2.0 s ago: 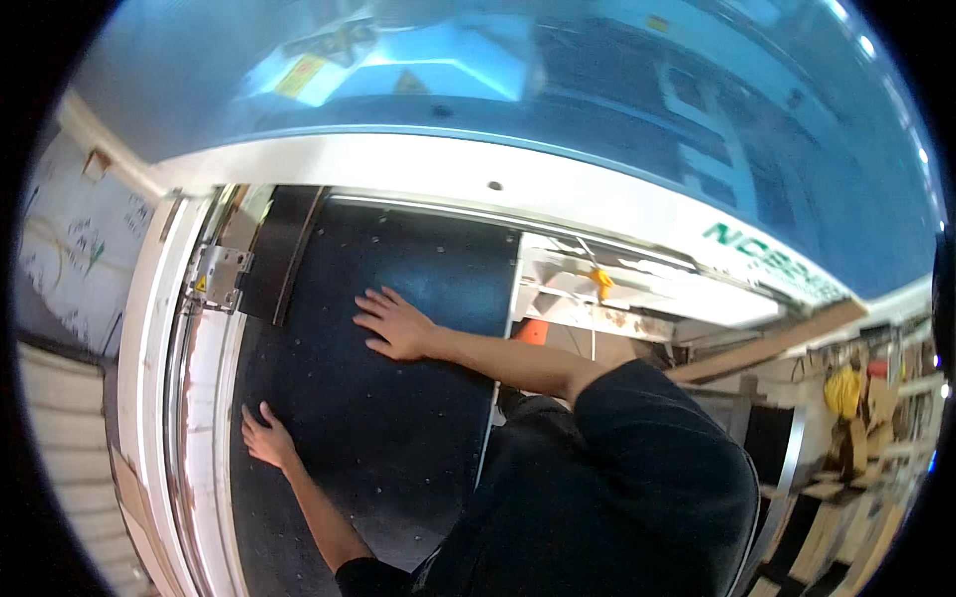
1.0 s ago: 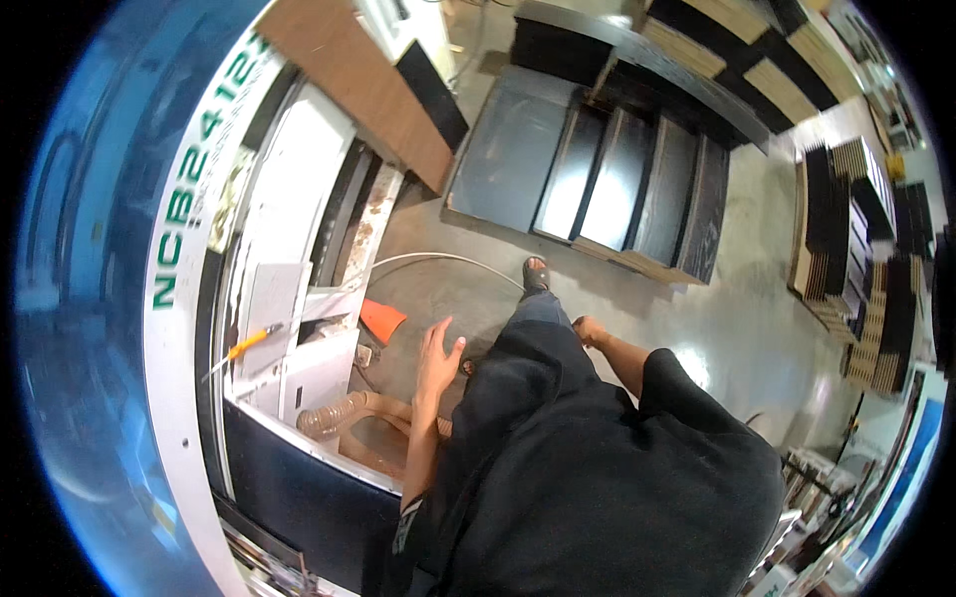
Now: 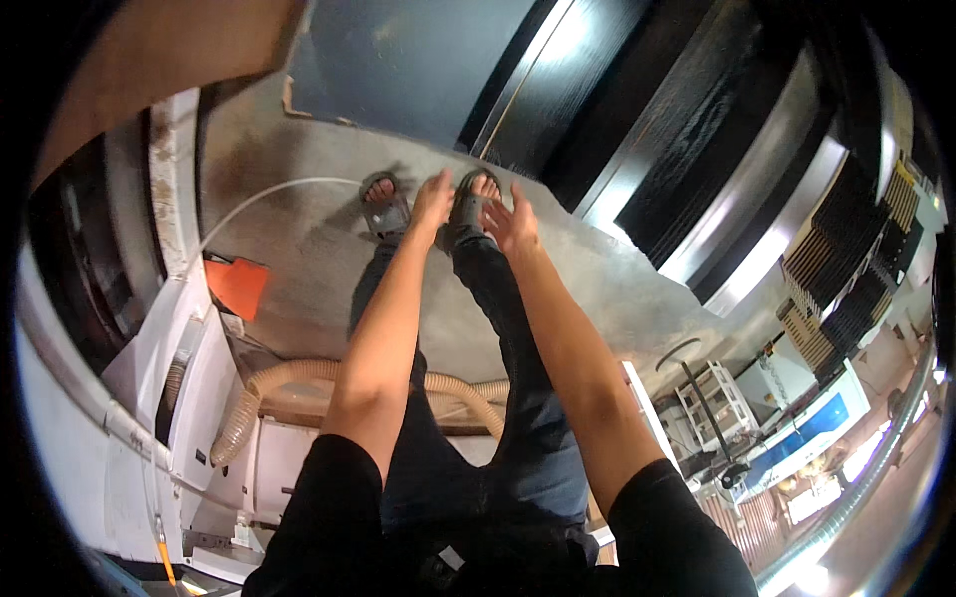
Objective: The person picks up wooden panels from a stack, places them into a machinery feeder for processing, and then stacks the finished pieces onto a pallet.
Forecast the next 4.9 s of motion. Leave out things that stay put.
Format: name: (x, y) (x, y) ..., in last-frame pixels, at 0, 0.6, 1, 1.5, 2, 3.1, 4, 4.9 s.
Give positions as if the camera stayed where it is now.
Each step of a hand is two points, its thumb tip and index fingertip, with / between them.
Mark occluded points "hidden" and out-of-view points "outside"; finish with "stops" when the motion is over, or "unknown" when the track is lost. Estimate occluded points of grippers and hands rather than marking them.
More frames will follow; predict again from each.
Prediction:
bundle of long black panels: (545, 75) (516, 91) (529, 80) (532, 80) (533, 83) (383, 550) (393, 584) (359, 569)
left hand: (450, 168)/(448, 180) (449, 131)/(441, 136) (472, 121)/(443, 103) (444, 171)/(421, 155) (457, 170)/(413, 156) (422, 571)/(424, 548) (467, 590)/(465, 555) outside/(394, 594)
right hand: (512, 179)/(503, 187) (505, 146)/(476, 146) (516, 146)/(516, 153) (496, 177)/(499, 186) (498, 205)/(493, 202) (396, 511)/(388, 488) outside/(373, 564) outside/(286, 585)

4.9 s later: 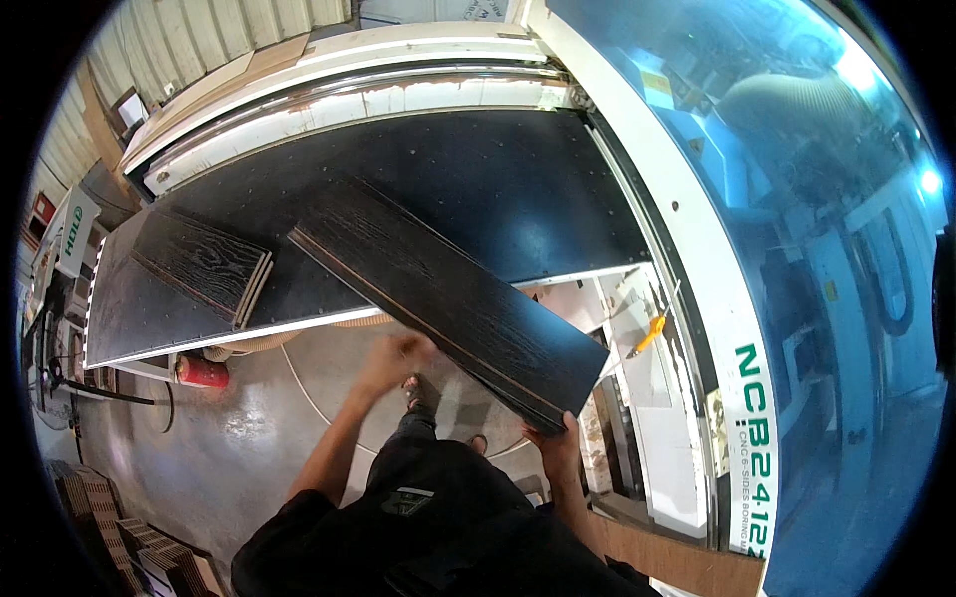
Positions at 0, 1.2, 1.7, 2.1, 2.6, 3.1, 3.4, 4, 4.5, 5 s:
bundle of long black panels: (448, 306) (470, 268) (491, 258) (495, 241) (501, 242) (497, 236) (490, 237) (508, 236) (508, 239) (501, 248)
yellow air blow gun: (650, 334) (650, 334) (654, 339) (595, 290) (637, 330) (517, 327) (538, 311) (642, 329) (546, 313) (646, 309)
left hand: (428, 351)/(425, 346) (324, 223)/(300, 237) (364, 216)/(331, 231) (442, 196)/(428, 176) (472, 194)/(460, 194) (477, 192)/(466, 190) (471, 191)/(463, 191) (468, 196)/(458, 190) (462, 193)/(454, 188) (495, 198)/(484, 189)
right hand: (568, 412)/(542, 405) (616, 277)/(605, 274) (642, 333)/(651, 342) (584, 297)/(581, 293) (627, 325)/(621, 333) (506, 328)/(511, 332) (527, 315)/(529, 324) (634, 324)/(628, 337) (532, 314)/(534, 321) (635, 307)/(628, 315)

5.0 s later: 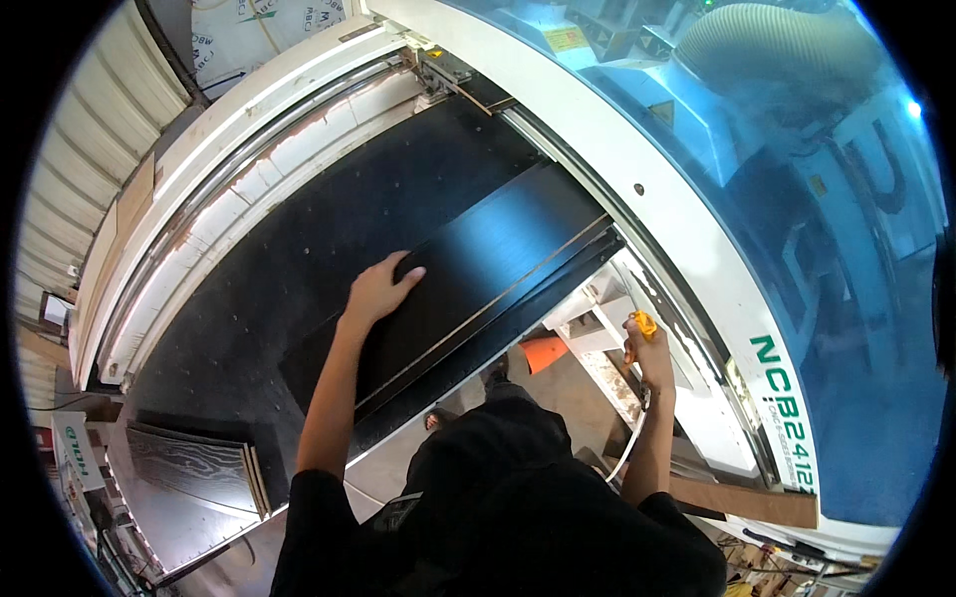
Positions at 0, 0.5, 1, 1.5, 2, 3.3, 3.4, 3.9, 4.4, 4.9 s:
bundle of long black panels: (456, 291) (477, 291) (467, 306) stops
long black grooved panel: (481, 93) (481, 93) (481, 93) (391, 146) (368, 187) (285, 311) (270, 337) (207, 424) (192, 474) (189, 474)
yellow air blow gun: (642, 324) (665, 297) (584, 249) (532, 249) (648, 289) hidden hidden hidden hidden (621, 323)
left hand: (422, 271)/(406, 255) (489, 221)/(471, 213) (477, 222)/(475, 218) (398, 174)/(378, 153) (362, 238)/(349, 214) (202, 401)/(197, 409) (201, 433)/(201, 442) (216, 457)/(197, 466) (228, 479)/(213, 488) (226, 459)/(211, 461)
right hand: (628, 321)/(624, 328) (650, 311)/(648, 316) (567, 266)/(572, 270) (518, 270)/(525, 276) (643, 293)/(655, 290) (419, 178)/(437, 170) (398, 189)/(421, 178) (288, 364)/(295, 359) (364, 370)/(358, 361) (472, 357)/(452, 338)

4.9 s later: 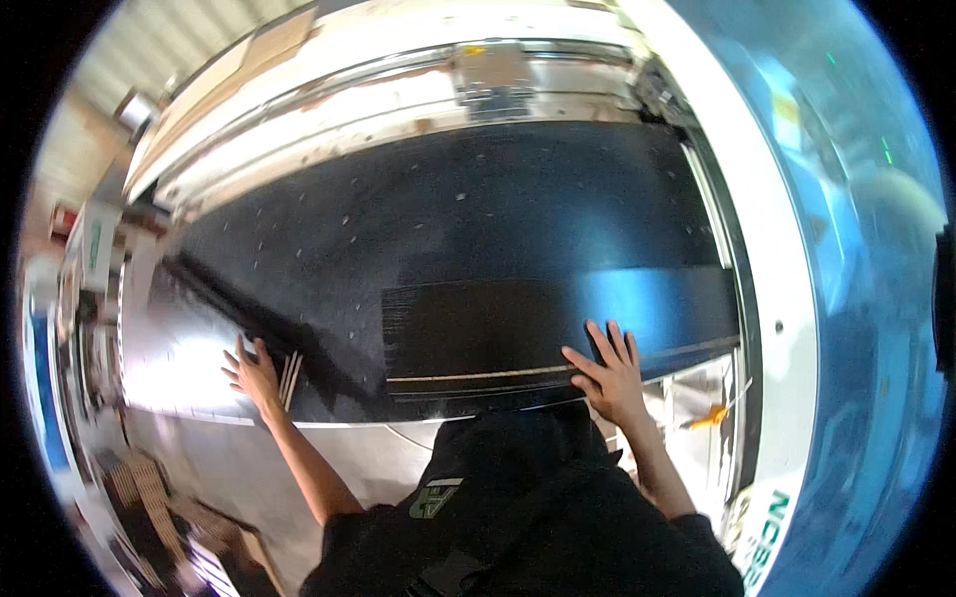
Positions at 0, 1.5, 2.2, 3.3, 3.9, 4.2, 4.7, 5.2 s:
long black grooved panel: (553, 325) (582, 135) (575, 138) (578, 124) hidden hidden hidden hidden
left hand: (257, 339)/(239, 333) (494, 174)/(491, 154) (498, 176)/(478, 147) (510, 187)/(491, 158) (376, 524)/(363, 522) (356, 524)/(344, 518) (386, 533)/(391, 530) (308, 533)/(314, 532)
right hand: (574, 377)/(566, 351) (621, 170)/(636, 147) (612, 171)/(653, 157) (610, 153)/(642, 144) (345, 472)/(331, 463) (341, 539)/(335, 539) (251, 532)/(251, 535) (216, 524)/(215, 524)

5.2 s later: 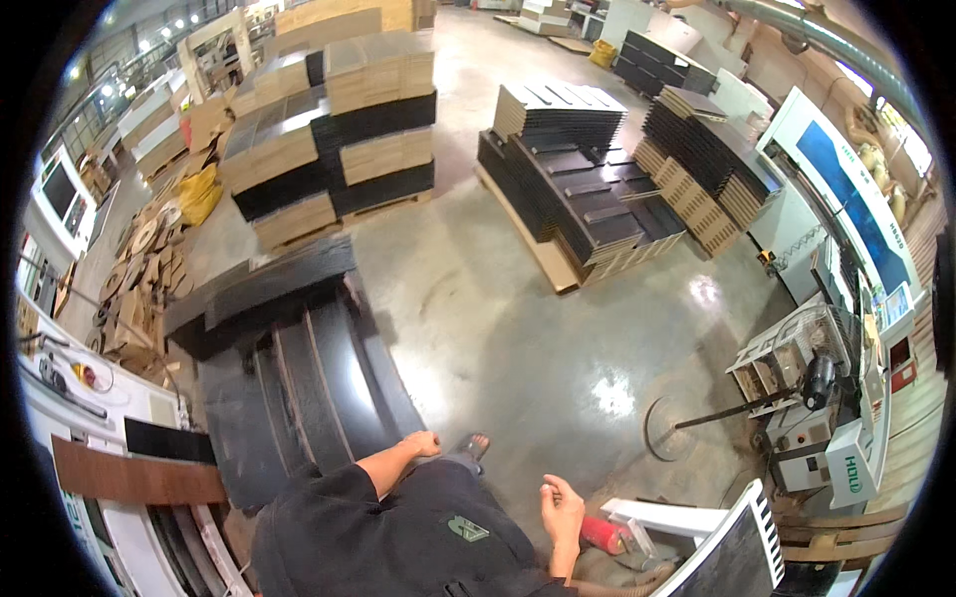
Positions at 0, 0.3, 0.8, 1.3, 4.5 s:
left hand: (438, 452)/(435, 447) (489, 387)/(487, 382) (571, 336)/(566, 337) (657, 268)/(655, 269) (833, 184)/(834, 183)
right hand: (546, 488)/(551, 477) (598, 420)/(601, 409) (695, 318)/(692, 313) (721, 259)/(717, 263) (822, 230)/(822, 230)

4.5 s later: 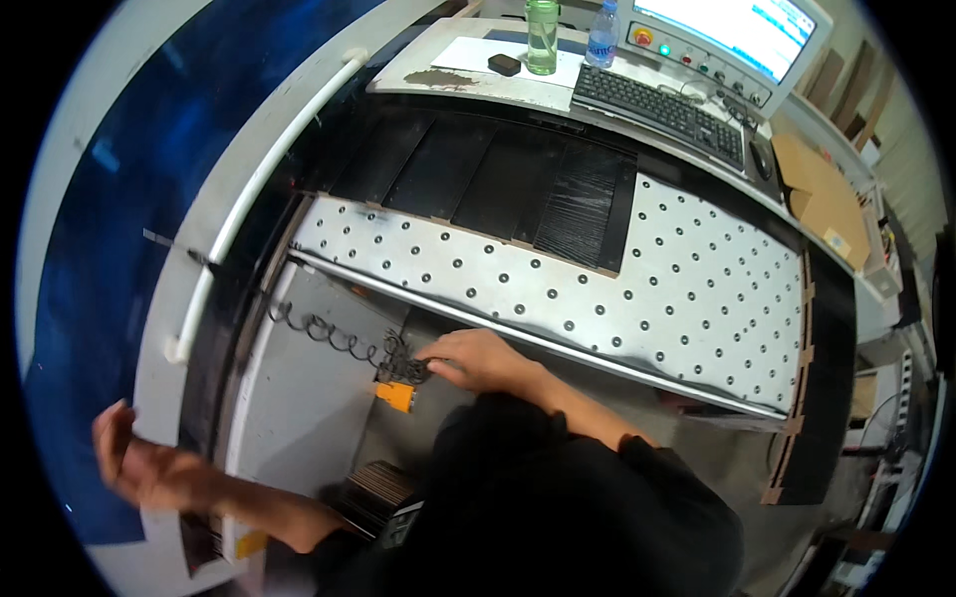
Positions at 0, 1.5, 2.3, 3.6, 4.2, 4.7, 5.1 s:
black air blow gun with coiled hose: (202, 260) (484, 269) (371, 243) (429, 249) (406, 306) (304, 274) (345, 284)
wide black panel with cross strips: (485, 179) (485, 179) (479, 177) (492, 235) (491, 235) (485, 233) (484, 233)
left hand: (137, 456)/(114, 422) (491, 301)/(473, 310) (382, 262)/(380, 285) (447, 255)/(452, 272) (412, 326)/(430, 334) (326, 283)/(335, 303) (362, 300)/(369, 316)
right hand: (436, 366)/(426, 357) (538, 264)/(532, 276) (523, 211)/(540, 191) (604, 266)/(618, 244) stops

